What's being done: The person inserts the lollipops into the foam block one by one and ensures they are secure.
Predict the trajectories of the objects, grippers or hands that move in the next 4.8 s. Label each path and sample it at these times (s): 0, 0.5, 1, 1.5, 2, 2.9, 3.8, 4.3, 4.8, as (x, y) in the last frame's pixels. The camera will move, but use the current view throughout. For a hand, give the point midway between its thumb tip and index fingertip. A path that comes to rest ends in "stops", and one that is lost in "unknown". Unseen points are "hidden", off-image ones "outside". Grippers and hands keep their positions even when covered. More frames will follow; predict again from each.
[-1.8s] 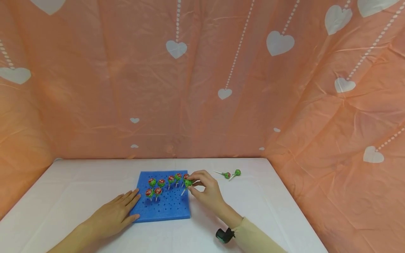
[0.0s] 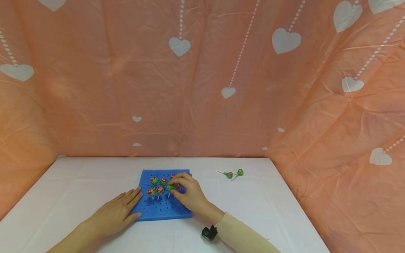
right hand: (167, 189) (165, 191) (165, 190) (168, 188) (182, 180) (220, 168) (240, 169) stops

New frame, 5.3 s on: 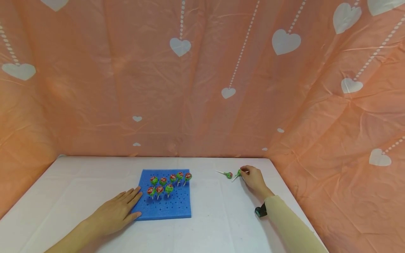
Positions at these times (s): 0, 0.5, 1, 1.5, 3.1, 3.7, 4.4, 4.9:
green and red wrapped lollipop: (240, 172) (241, 173) (235, 174) (227, 173) (189, 181) (181, 182) stops
right hand: (238, 171) (238, 171) (233, 173) (223, 174) (185, 183) (176, 183) stops

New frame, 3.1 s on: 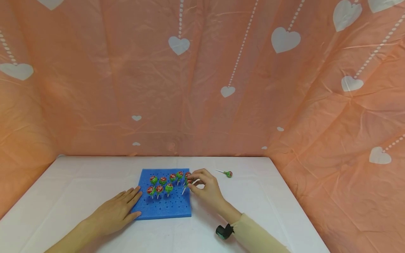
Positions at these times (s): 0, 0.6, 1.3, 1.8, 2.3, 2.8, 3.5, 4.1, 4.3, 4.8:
green and red wrapped lollipop: (189, 181) (181, 182) (180, 182) (180, 184) stops
right hand: (185, 182) (176, 183) (176, 183) (175, 185) (174, 189) (174, 187) (176, 185) (192, 177) (199, 175) (214, 169)

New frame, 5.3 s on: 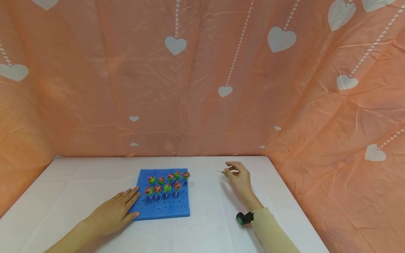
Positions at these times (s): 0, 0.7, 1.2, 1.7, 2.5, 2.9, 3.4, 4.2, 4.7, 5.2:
green and red wrapped lollipop: (227, 173) (227, 173) (227, 173) (227, 173) (224, 169) (220, 169) (213, 169) (198, 176) (190, 179) (188, 181)
right hand: (223, 167) (227, 172) (226, 173) (225, 174) (221, 171) (216, 170) (209, 171) (194, 178) (187, 180) (185, 182)

